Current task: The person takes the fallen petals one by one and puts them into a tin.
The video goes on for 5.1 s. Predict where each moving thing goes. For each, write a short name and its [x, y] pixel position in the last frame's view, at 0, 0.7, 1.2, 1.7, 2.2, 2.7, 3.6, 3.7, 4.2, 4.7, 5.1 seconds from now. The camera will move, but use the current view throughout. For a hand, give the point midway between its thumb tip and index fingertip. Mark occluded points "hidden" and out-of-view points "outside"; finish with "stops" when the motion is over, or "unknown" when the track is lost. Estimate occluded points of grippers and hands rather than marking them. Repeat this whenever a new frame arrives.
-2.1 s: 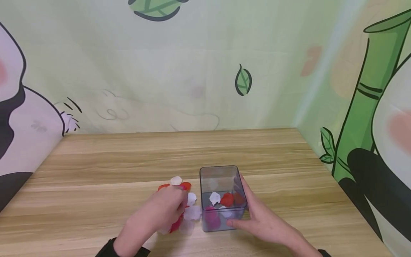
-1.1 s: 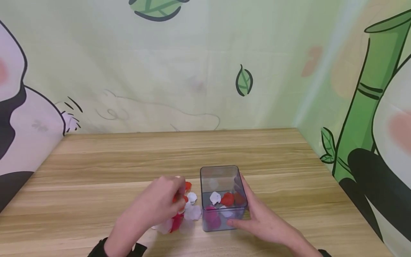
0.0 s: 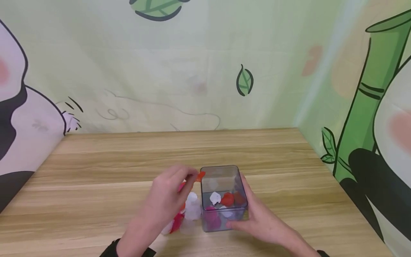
red petal: [200, 176] [218, 187] [225, 196] stops
left hand: [195, 173] [211, 181] [191, 171] [167, 186] [171, 192] [170, 184] [174, 175] [173, 176] [173, 177] [176, 174] [184, 176]

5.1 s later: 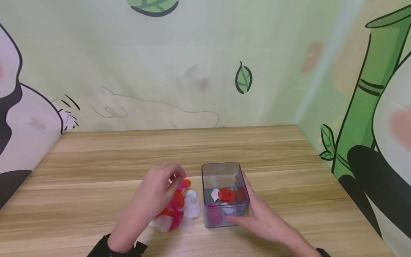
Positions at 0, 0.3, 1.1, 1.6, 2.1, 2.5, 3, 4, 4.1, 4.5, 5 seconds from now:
pink petal: [179, 179] [195, 175] [213, 210] stops
pinkish-red petal: hidden hidden hidden hidden hidden hidden [177, 210] [181, 202] [181, 202] [185, 195] [189, 180]
left hand: [183, 175] [193, 175] [195, 178] [191, 197] [185, 194] [176, 204] [175, 201] [178, 192] [179, 191] [183, 186] [186, 173]

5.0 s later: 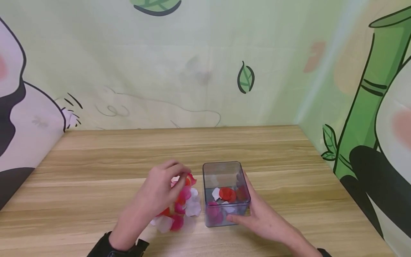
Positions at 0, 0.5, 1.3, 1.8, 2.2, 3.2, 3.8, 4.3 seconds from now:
pinkish-red petal: [191, 179] [210, 181] [217, 207] stops
magenta petal: hidden hidden hidden hidden hidden [187, 201] [184, 197] [203, 174]
left hand: [188, 173] [203, 172] [199, 172] [187, 182] [185, 187] [181, 201] [183, 186] [197, 170]

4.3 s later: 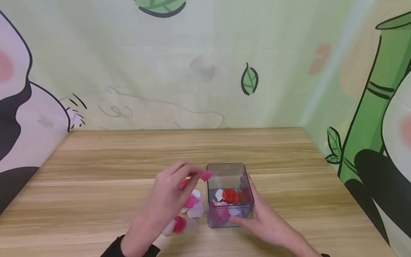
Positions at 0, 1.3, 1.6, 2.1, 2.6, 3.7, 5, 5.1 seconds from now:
magenta petal: [206, 176] [222, 205] stops
white petal: hidden hidden hidden hidden hidden [179, 212] [188, 191] [190, 187]
left hand: [200, 172] [200, 179] [190, 191] [172, 215] [171, 216] [175, 197] [185, 181] [186, 178]

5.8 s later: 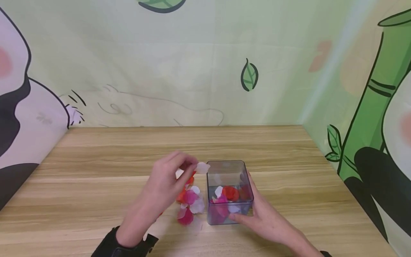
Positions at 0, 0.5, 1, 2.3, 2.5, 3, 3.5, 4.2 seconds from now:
white petal: [202, 168] [218, 173] [222, 186] hidden hidden hidden hidden hidden
pale pink petal: [180, 212] [180, 212] [180, 212] [180, 212] [180, 212] [179, 212] [180, 208] [182, 202]
left hand: [196, 164] [209, 168] [216, 173] [180, 202] [181, 202] [178, 203] [175, 203] [179, 194]

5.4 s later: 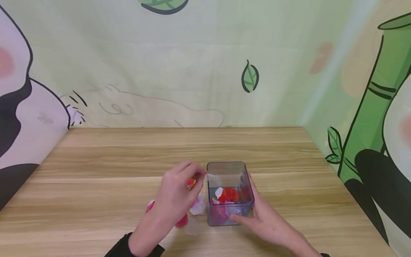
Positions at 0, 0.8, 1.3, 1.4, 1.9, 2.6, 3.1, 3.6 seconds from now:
pale pink petal: [213, 178] [226, 210] stops
deep pink petal: [182, 221] [182, 221] [182, 221] [182, 221] [185, 219] [185, 210] [191, 198] [202, 178]
left hand: [202, 173] [200, 176] [184, 204] [183, 209] [183, 211] [186, 205] [192, 189] [204, 175]

